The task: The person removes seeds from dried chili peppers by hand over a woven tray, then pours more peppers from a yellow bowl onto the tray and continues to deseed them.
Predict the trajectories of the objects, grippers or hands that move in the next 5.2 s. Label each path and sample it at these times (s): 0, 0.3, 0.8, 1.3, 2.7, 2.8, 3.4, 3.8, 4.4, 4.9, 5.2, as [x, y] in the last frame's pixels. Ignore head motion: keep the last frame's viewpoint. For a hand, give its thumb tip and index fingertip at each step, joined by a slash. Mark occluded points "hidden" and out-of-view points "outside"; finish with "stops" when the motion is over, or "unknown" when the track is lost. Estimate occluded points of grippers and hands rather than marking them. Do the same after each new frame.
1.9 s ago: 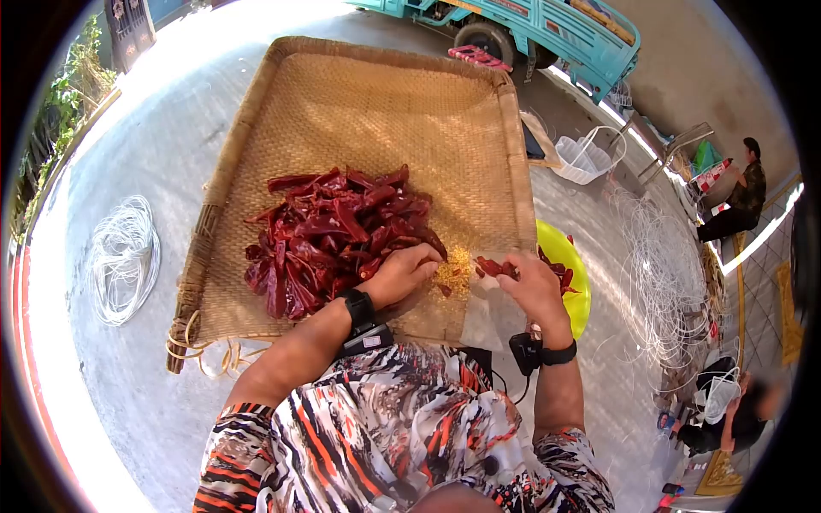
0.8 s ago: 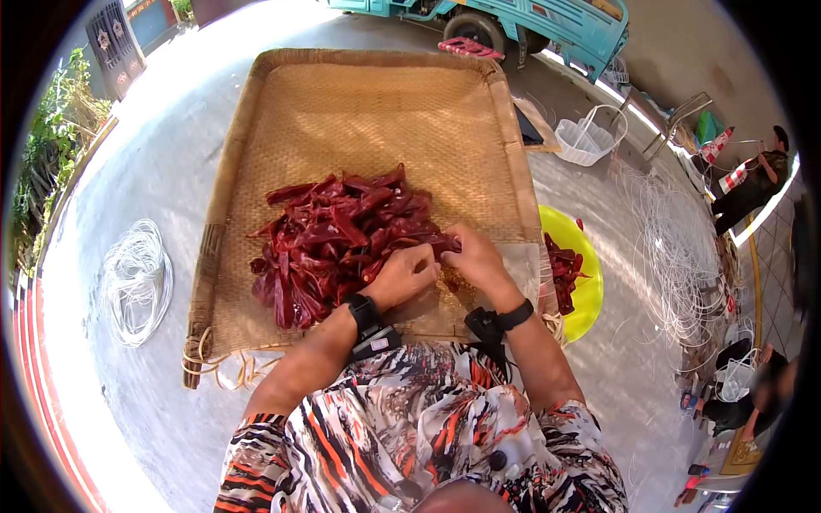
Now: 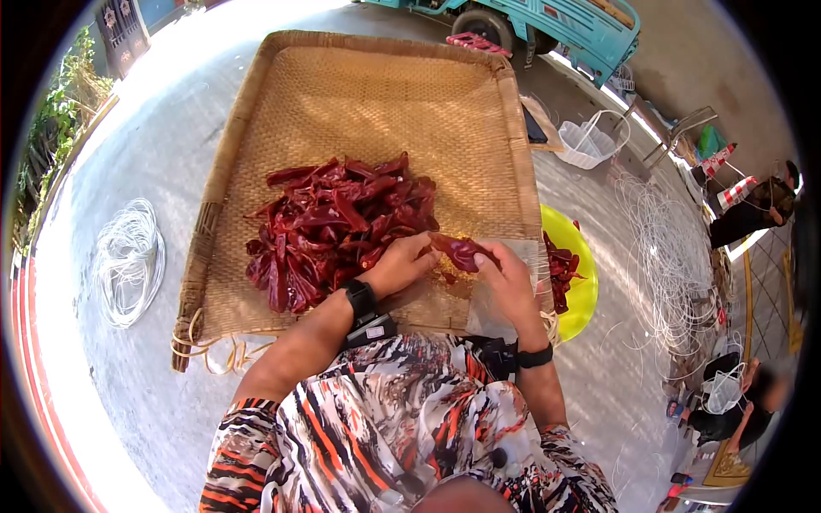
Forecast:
broad dried red chili: [462, 251] [544, 234] [537, 253] hidden hidden hidden hidden hidden hidden hidden hidden
broad dried red chili: hidden hidden hidden [419, 259] [449, 257] [464, 271] hidden hidden hidden hidden hidden
slender dried red chili: hidden hidden hidden hidden hidden hidden hidden hidden [393, 214] [450, 279] [550, 247]
left hand: [439, 259]/[444, 253] [441, 261]/[445, 251] [434, 215]/[444, 207] [390, 297]/[411, 270] [440, 257]/[448, 243] [457, 268]/[467, 252] [445, 273]/[449, 245] [458, 269]/[460, 248] [370, 213]/[378, 204] [451, 293]/[450, 288] [383, 218]/[387, 199]
right hand: [479, 257]/[477, 244] [563, 243]/[562, 233] [545, 257]/[541, 247] [536, 263]/[540, 247] [539, 261]/[548, 246] [494, 269]/[496, 252] [509, 274]/[517, 255] [468, 280]/[463, 269] [519, 264]/[510, 254] [460, 276]/[454, 272] [557, 253]/[561, 247]

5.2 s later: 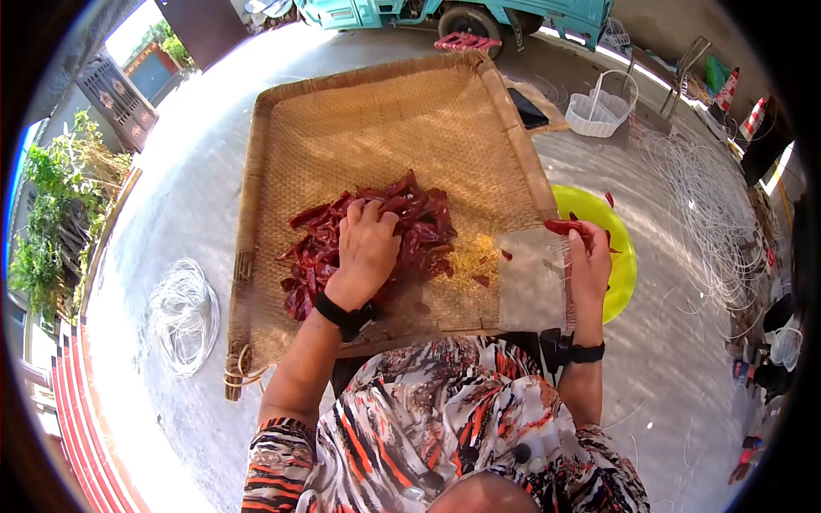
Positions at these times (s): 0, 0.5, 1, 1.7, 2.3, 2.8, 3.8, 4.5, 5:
slender dried red chili: hidden [479, 259] [546, 229] hidden hidden hidden hidden hidden hidden
dried red chili: hidden hidden hidden hidden [443, 242] [549, 229] hidden hidden hidden
left hand: [394, 237]/[394, 219] [447, 279]/[459, 271] [425, 253]/[432, 229] [458, 289]/[470, 277] [429, 248]/[432, 231] [454, 252]/[456, 231] [416, 221]/[422, 205] [468, 264]/[471, 261] [419, 278]/[431, 264]
right hand: [573, 233]/[578, 226] [499, 266]/[494, 248] [562, 236]/[544, 234] [496, 270]/[484, 265] [521, 258]/[512, 247] [563, 242]/[548, 236] [574, 245]/[566, 235] [482, 282]/[475, 273] [565, 246]/[551, 237]

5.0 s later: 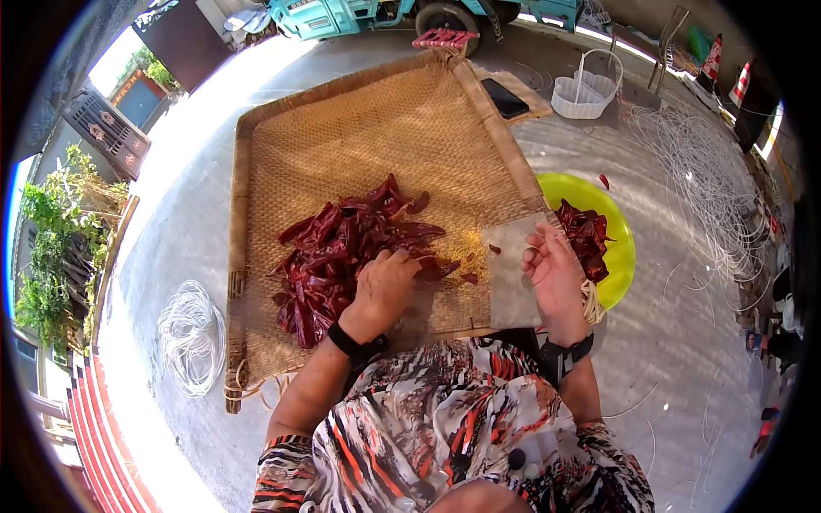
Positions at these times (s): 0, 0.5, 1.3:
broad dried red chili: [435, 268] [514, 242] hidden
dried red chili: hidden [428, 265] [481, 268]
left hand: [406, 282]/[417, 266] [415, 273]/[416, 253] [450, 268]/[447, 252]
right hand: [553, 234]/[538, 227] [537, 235]/[530, 232] [482, 273]/[480, 261]

